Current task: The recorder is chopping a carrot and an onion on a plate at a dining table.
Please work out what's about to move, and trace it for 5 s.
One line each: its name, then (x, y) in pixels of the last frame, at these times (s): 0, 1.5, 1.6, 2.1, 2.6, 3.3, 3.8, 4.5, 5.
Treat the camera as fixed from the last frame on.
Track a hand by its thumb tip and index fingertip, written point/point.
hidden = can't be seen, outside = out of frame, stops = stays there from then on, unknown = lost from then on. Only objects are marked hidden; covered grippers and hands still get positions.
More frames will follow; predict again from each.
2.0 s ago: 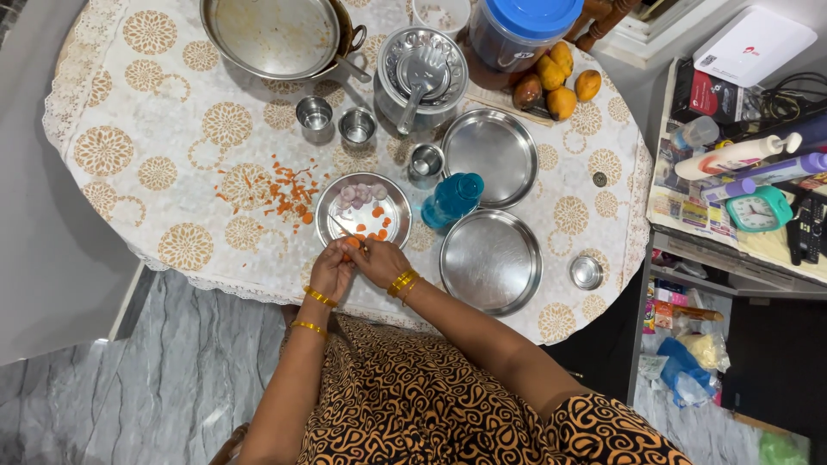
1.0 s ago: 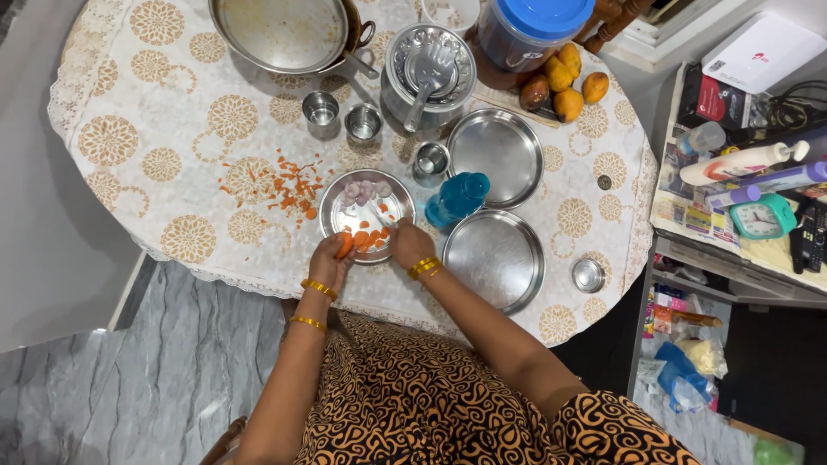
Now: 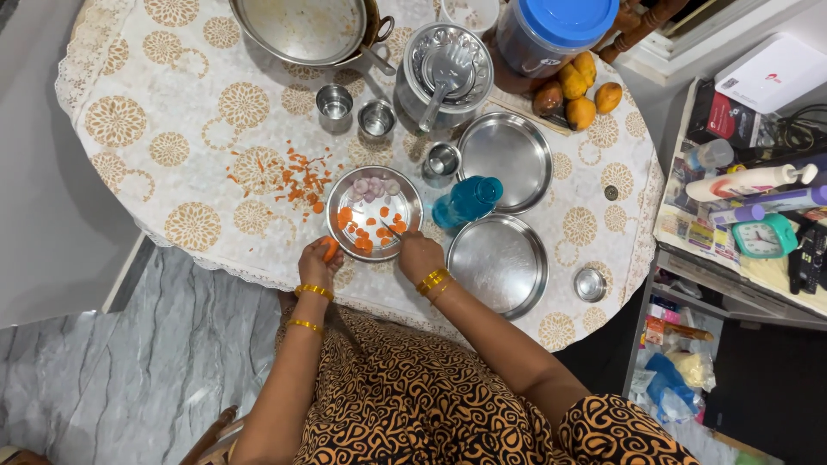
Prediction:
small kitchen knife: (392, 230) (377, 226) (381, 218) (402, 207) (401, 204) (392, 214) (387, 222) (381, 224) (380, 220)
right hand: (402, 249)/(402, 245) (392, 231)/(392, 229) (394, 227)/(396, 226) (412, 219)/(415, 219) (410, 216)/(415, 217) (404, 222)/(407, 219) (404, 227)/(405, 223) (396, 228)/(399, 227) (392, 227)/(395, 227)

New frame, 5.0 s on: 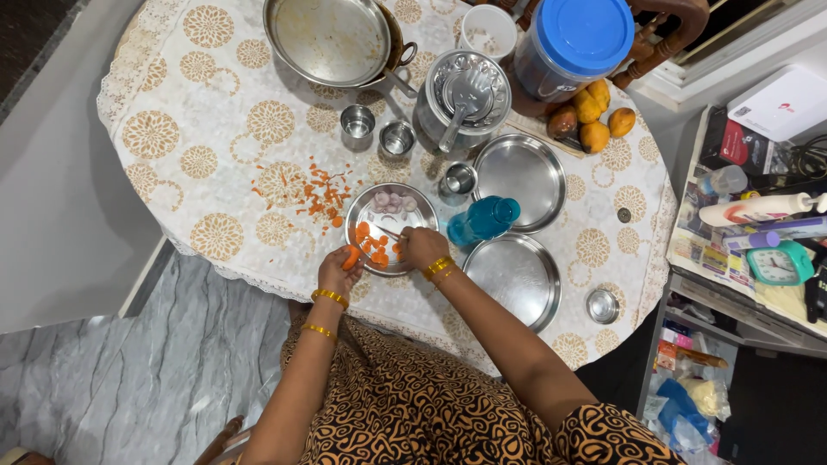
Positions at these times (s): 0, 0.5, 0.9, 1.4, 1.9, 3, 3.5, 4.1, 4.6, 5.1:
small kitchen knife: (392, 234) (420, 231) (426, 249) (407, 246) (382, 246) (375, 260) (375, 250) stops
peeled carrot piece: (351, 257) (349, 258) (350, 258) (362, 251) (377, 260) stops
left hand: (345, 251)/(351, 247) (344, 252)/(350, 248) (344, 252)/(350, 248) (361, 254)/(363, 245) (371, 265)/(380, 252) (368, 266)/(376, 258) stops
right hand: (403, 240)/(406, 241) (434, 240)/(436, 240) (436, 259)/(439, 261) (420, 256)/(422, 253) (374, 266)/(391, 266) (372, 268)/(389, 281) (370, 268)/(390, 270) (370, 265)/(386, 278) (366, 268)/(385, 282) (368, 265)/(388, 274)

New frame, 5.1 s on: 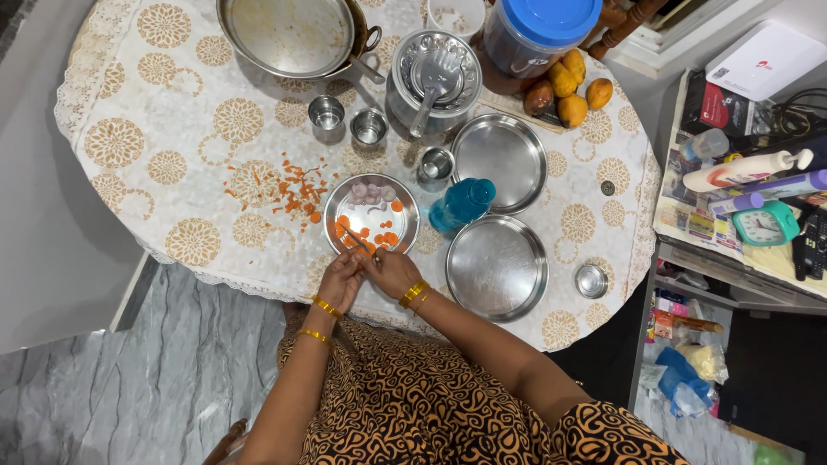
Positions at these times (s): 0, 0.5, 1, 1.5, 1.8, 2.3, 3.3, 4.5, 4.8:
small kitchen knife: (362, 244) (356, 246) (368, 242) (401, 223) (411, 221) (408, 242) (368, 241) (361, 245) (358, 247)
right hand: (357, 258)/(379, 265) (360, 256)/(379, 271) (381, 242)/(384, 264) (407, 239)/(416, 234) (418, 235)/(421, 229) (421, 251)/(417, 241) (363, 262)/(386, 263) (358, 258)/(379, 264) (361, 256)/(380, 270)

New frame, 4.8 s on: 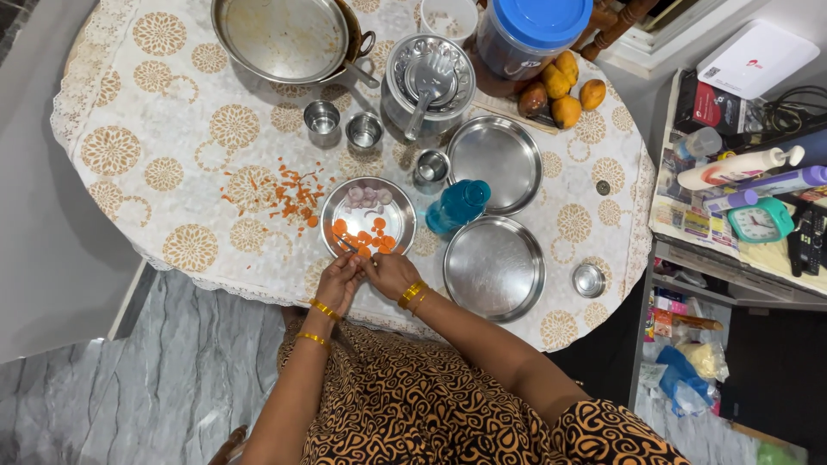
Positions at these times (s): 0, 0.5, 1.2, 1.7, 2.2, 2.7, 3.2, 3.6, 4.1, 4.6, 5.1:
right hand: (357, 259)/(377, 273) (357, 259)/(376, 256) (355, 260)/(375, 259) (356, 259)/(375, 274) (353, 262)/(377, 260) (357, 260)/(378, 271) (356, 258)/(377, 258) (356, 260)/(380, 253) (355, 261)/(375, 265) (356, 255)/(378, 250) (359, 256)/(381, 263)

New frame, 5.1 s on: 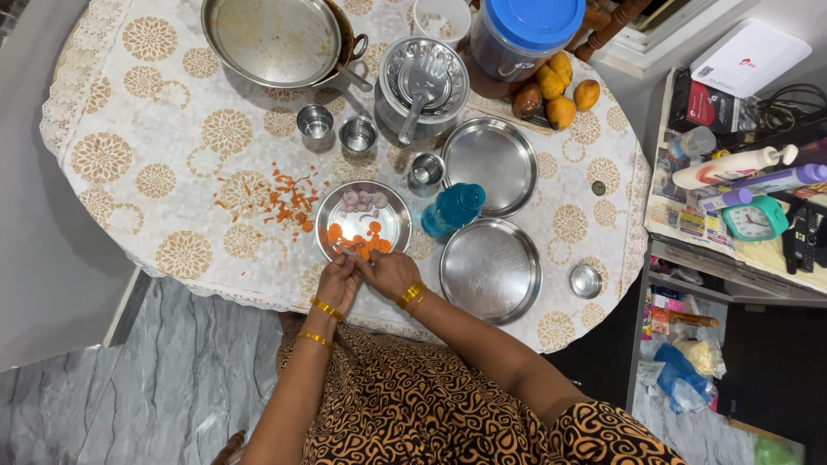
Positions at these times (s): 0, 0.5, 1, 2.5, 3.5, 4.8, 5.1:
small kitchen knife: (351, 253) (363, 234) (359, 244) (357, 248) (355, 246) (353, 250) (350, 255)
left hand: (352, 259)/(360, 251) (336, 250)/(347, 246) (348, 259)/(357, 246) stops
right hand: (354, 260)/(376, 268) (377, 237)/(384, 246) (352, 266)/(372, 254) (349, 264)/(375, 264) stops

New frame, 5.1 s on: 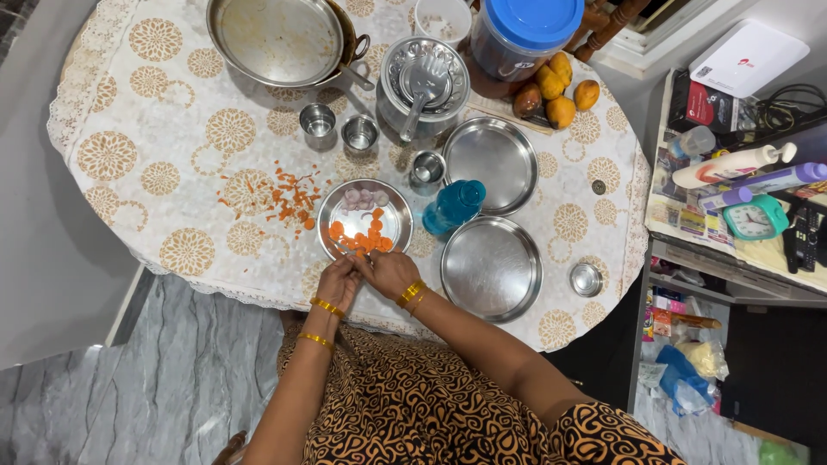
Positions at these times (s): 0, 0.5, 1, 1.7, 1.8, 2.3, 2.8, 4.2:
small kitchen knife: (353, 252) (355, 256) (374, 231) (391, 237) (395, 227) (376, 233) (384, 244) (361, 242)
left hand: (351, 256)/(358, 258) (350, 253)/(357, 248) (334, 253)/(338, 249) (339, 252)/(342, 248) (340, 253)/(343, 248) (360, 255)/(362, 247) (362, 255)/(367, 247) (357, 261)/(361, 245)
right hand: (352, 260)/(376, 268) (357, 261)/(380, 270) (385, 229)/(393, 255) (408, 245)/(405, 240) (409, 242)/(408, 237) (393, 245)/(394, 247) (383, 256)/(393, 249) (359, 264)/(380, 264)

